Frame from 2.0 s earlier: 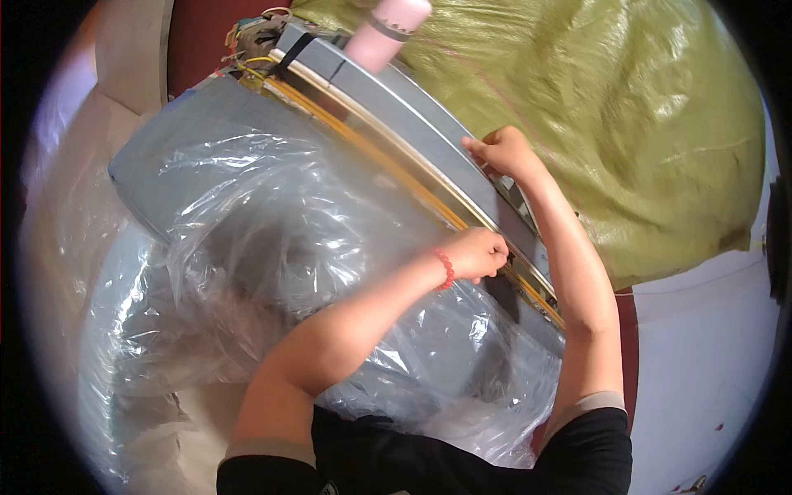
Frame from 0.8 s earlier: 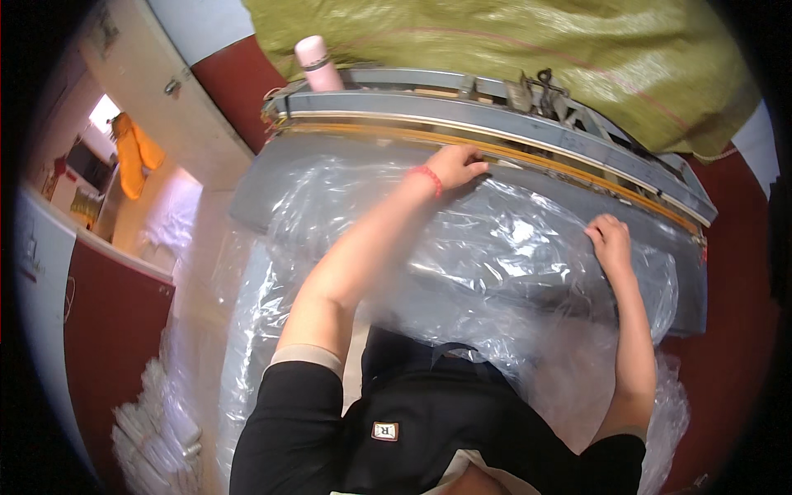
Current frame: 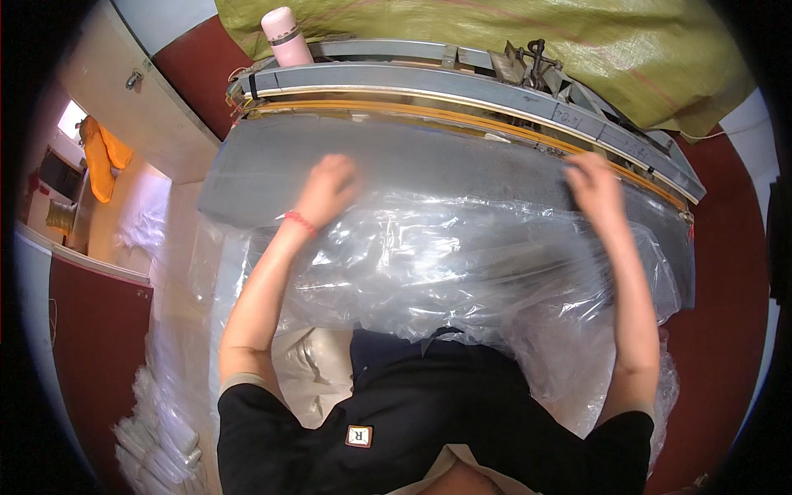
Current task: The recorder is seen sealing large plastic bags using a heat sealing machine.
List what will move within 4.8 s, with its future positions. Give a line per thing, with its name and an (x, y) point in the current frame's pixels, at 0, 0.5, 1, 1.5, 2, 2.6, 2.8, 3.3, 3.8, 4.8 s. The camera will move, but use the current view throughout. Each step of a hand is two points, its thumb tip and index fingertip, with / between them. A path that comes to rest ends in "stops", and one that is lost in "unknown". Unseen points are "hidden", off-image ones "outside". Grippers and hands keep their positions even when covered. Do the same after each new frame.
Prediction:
large clear plastic bag: (458, 272) (446, 273) (445, 327) (439, 249) (506, 259) (543, 266) (535, 282) (463, 287) (425, 272) (453, 269)
left hand: (355, 185)/(354, 175) (360, 217)/(357, 215) (243, 249)/(255, 242) (258, 153)/(246, 140) (317, 111)/(314, 113) (599, 373)/(610, 365) (495, 315)/(551, 300) (314, 296)/(303, 275) (141, 149)/(137, 153) (345, 180)/(346, 161)
right hand: (575, 173)/(575, 161) (491, 198)/(495, 201) (715, 323)/(716, 326) (690, 259)/(691, 262) (688, 257)/(687, 257) (685, 254)/(684, 256) (684, 256)/(684, 256) (686, 255)/(684, 258) (683, 256)/(682, 259) (690, 259)/(687, 263)

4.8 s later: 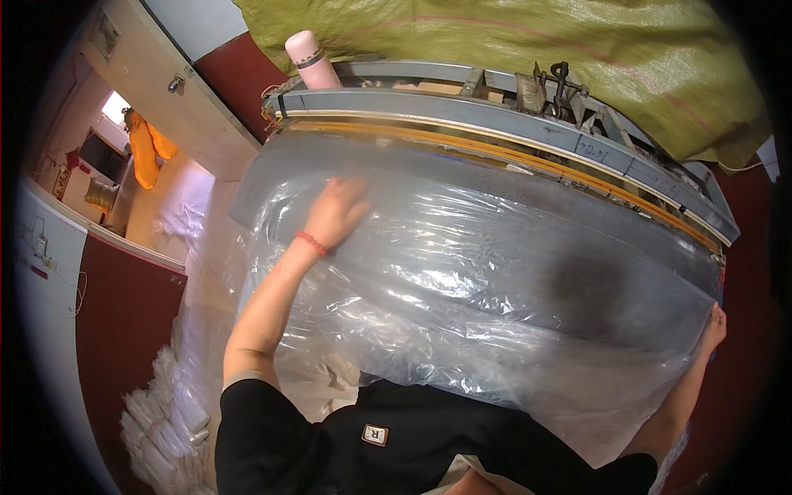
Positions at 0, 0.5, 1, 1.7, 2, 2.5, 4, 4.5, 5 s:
large clear plastic bag: (470, 297) (480, 297) (536, 277) (533, 261) (521, 269) (446, 279) (483, 294) (528, 320) (580, 338)
left hand: (364, 204)/(366, 185) (370, 174)/(367, 159) (321, 133)/(324, 140) (302, 129)/(305, 131) (315, 131)/(316, 131) (307, 183)/(308, 180) (281, 176)/(270, 161) (478, 197)/(484, 189) (557, 374)/(567, 383)
right hand: (717, 305)/(714, 309) (738, 345)/(737, 340) (725, 273)/(722, 277) (711, 247)/(711, 250) (712, 244)/(707, 245) (692, 206)/(698, 195) (716, 322)/(716, 325) stops

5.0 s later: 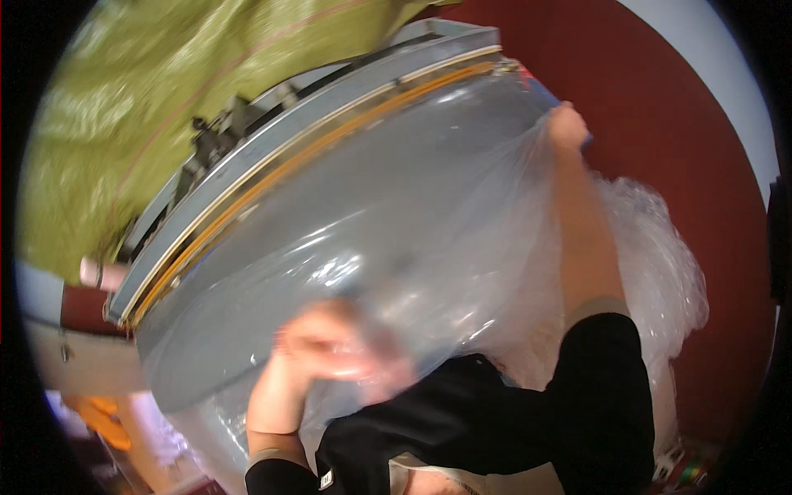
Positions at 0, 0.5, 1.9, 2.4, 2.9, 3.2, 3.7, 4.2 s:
large clear plastic bag: (402, 278) (328, 323) (321, 315) (324, 302) (325, 257) (323, 256) (306, 276) (267, 345)
left hand: (339, 358)/(361, 355) (226, 429)/(229, 385) (177, 314)/(173, 316) (159, 310)/(159, 310) (143, 312)/(147, 316) (140, 312)/(146, 317) (141, 329)/(152, 341) (163, 326)/(166, 328)
right hand: (557, 110)/(566, 112) (560, 107)/(568, 106) (567, 104)/(573, 105) (570, 94)/(571, 99) (491, 65)/(494, 69) (493, 66)/(499, 69) (496, 68)/(500, 68) (513, 51)/(520, 40)

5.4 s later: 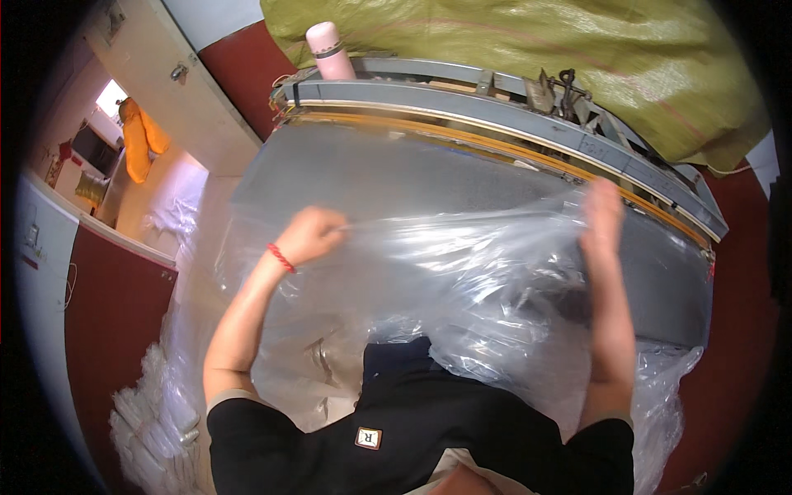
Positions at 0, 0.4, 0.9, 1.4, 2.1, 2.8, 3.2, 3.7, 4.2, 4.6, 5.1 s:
large clear plastic bag: (452, 285) (431, 257) (445, 269) (543, 296) (536, 309) (539, 318) (531, 321) (534, 322) (556, 326) (503, 315) (478, 315)
left hand: (335, 233)/(338, 229) (196, 133)/(182, 124) (296, 168)/(287, 152) (395, 150)/(393, 142) (556, 444)/(581, 443) (558, 362)/(585, 359) (549, 386)/(562, 381) (557, 397)/(551, 401) (531, 337)/(559, 278) (403, 247)/(407, 220) (226, 206)/(236, 198)
right hand: (601, 188)/(599, 185) (716, 297)/(712, 301) (708, 304)/(709, 311) (704, 300)/(704, 301) stops

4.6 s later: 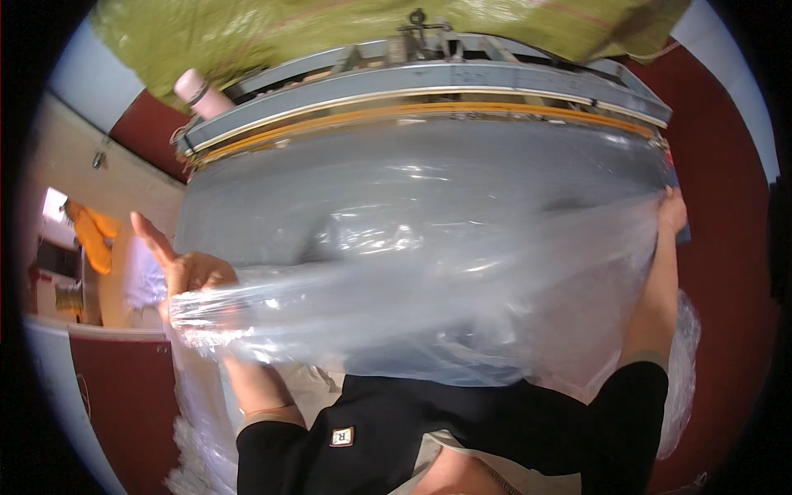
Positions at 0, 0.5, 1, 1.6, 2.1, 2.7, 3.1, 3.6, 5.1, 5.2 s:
large clear plastic bag: (433, 278) (400, 288) (397, 261) (402, 260) (408, 255) (455, 227) (458, 207) (453, 213) (439, 264) (443, 265)
left hand: (284, 252)/(279, 227) (157, 270)/(162, 260) (225, 213)/(222, 188) (286, 225)/(274, 195) (284, 181)/(278, 173) (236, 154)/(239, 156) (228, 147)/(230, 155) (224, 152)/(227, 151) (311, 312)/(315, 300) (332, 309)/(338, 297)
right hand: (670, 186)/(671, 193) (672, 186)/(675, 193) (673, 188)/(675, 194) (674, 188)/(677, 194) (703, 205)/(696, 205) (656, 150)/(655, 153) (638, 128)/(639, 136) (648, 127)/(641, 133) (617, 178)/(618, 182) (620, 179)/(620, 182)

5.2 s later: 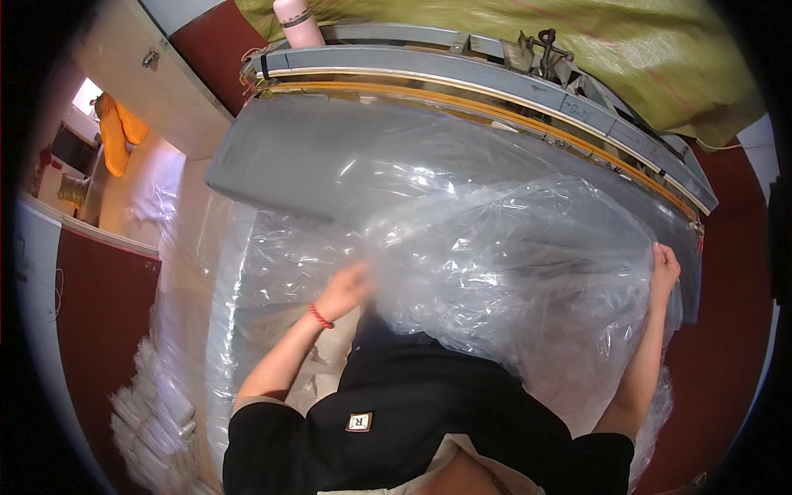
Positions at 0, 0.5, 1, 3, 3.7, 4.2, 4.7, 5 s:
large clear plastic bag: (489, 272) (466, 249) (502, 267) (514, 285) (491, 233) (485, 237) (501, 257) (515, 271)
left hand: (364, 281)/(374, 271) (264, 89)/(254, 100) (423, 271)/(441, 245) (503, 154)/(499, 146) (356, 85)/(356, 91) (329, 93)/(327, 93) (394, 118)/(393, 123) (438, 148)/(444, 153)
right hand: (658, 246)/(657, 249) (657, 248)/(656, 253) (671, 299)/(667, 305) (671, 349)/(667, 353) (644, 176)/(642, 182) (650, 182)/(648, 185) (687, 257)/(687, 262) (583, 174)/(584, 157)

